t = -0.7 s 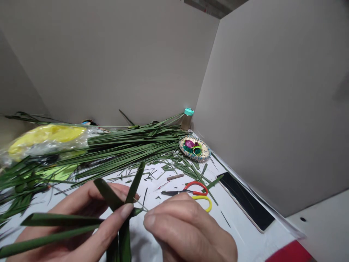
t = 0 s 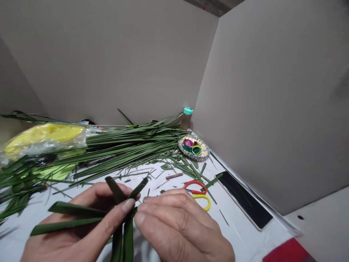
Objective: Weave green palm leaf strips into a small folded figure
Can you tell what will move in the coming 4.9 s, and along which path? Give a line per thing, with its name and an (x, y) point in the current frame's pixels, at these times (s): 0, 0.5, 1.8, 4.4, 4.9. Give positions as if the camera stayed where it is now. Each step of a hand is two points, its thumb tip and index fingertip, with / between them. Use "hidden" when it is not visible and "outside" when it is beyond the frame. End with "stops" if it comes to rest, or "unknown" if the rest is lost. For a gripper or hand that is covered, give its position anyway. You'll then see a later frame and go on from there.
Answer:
woven green palm leaf figure: hidden (120, 211) (127, 205) hidden hidden
right hand: (151, 232)/(131, 222) (150, 230)/(129, 213) (155, 198)/(138, 196) unknown

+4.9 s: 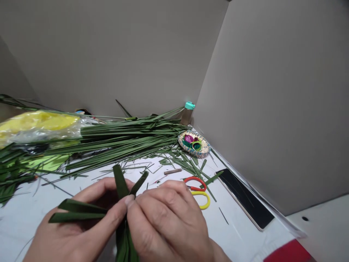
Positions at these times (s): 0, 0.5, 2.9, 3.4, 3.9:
woven green palm leaf figure: hidden (130, 209) hidden hidden (133, 223)
long thin palm leaf rib: hidden (145, 197) (199, 203) (200, 206) (203, 227)
right hand: (146, 217)/(129, 210) (153, 197)/(143, 200) (146, 238)/(156, 215) (147, 221)/(155, 206) (144, 219)/(148, 212)

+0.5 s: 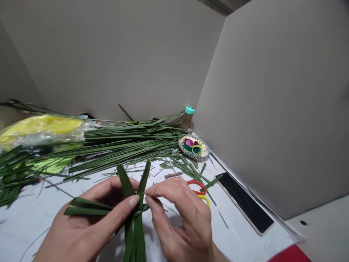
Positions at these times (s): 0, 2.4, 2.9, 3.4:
woven green palm leaf figure: (134, 210) hidden hidden (138, 221)
long thin palm leaf rib: (150, 197) (200, 201) (200, 204) (204, 224)
right hand: (157, 197)/(148, 199) (152, 232)/(162, 211) (153, 217)/(160, 204) (149, 217)/(153, 210)

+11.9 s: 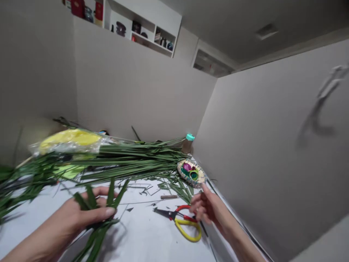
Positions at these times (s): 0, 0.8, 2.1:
woven green palm leaf figure: (103, 218) (119, 246) (135, 248)
left hand: (121, 201)/(114, 194) (132, 228)/(124, 220) (132, 209)/(132, 208)
right hand: (197, 183)/(190, 202) (152, 226)/(143, 237) (147, 233)/(146, 239)

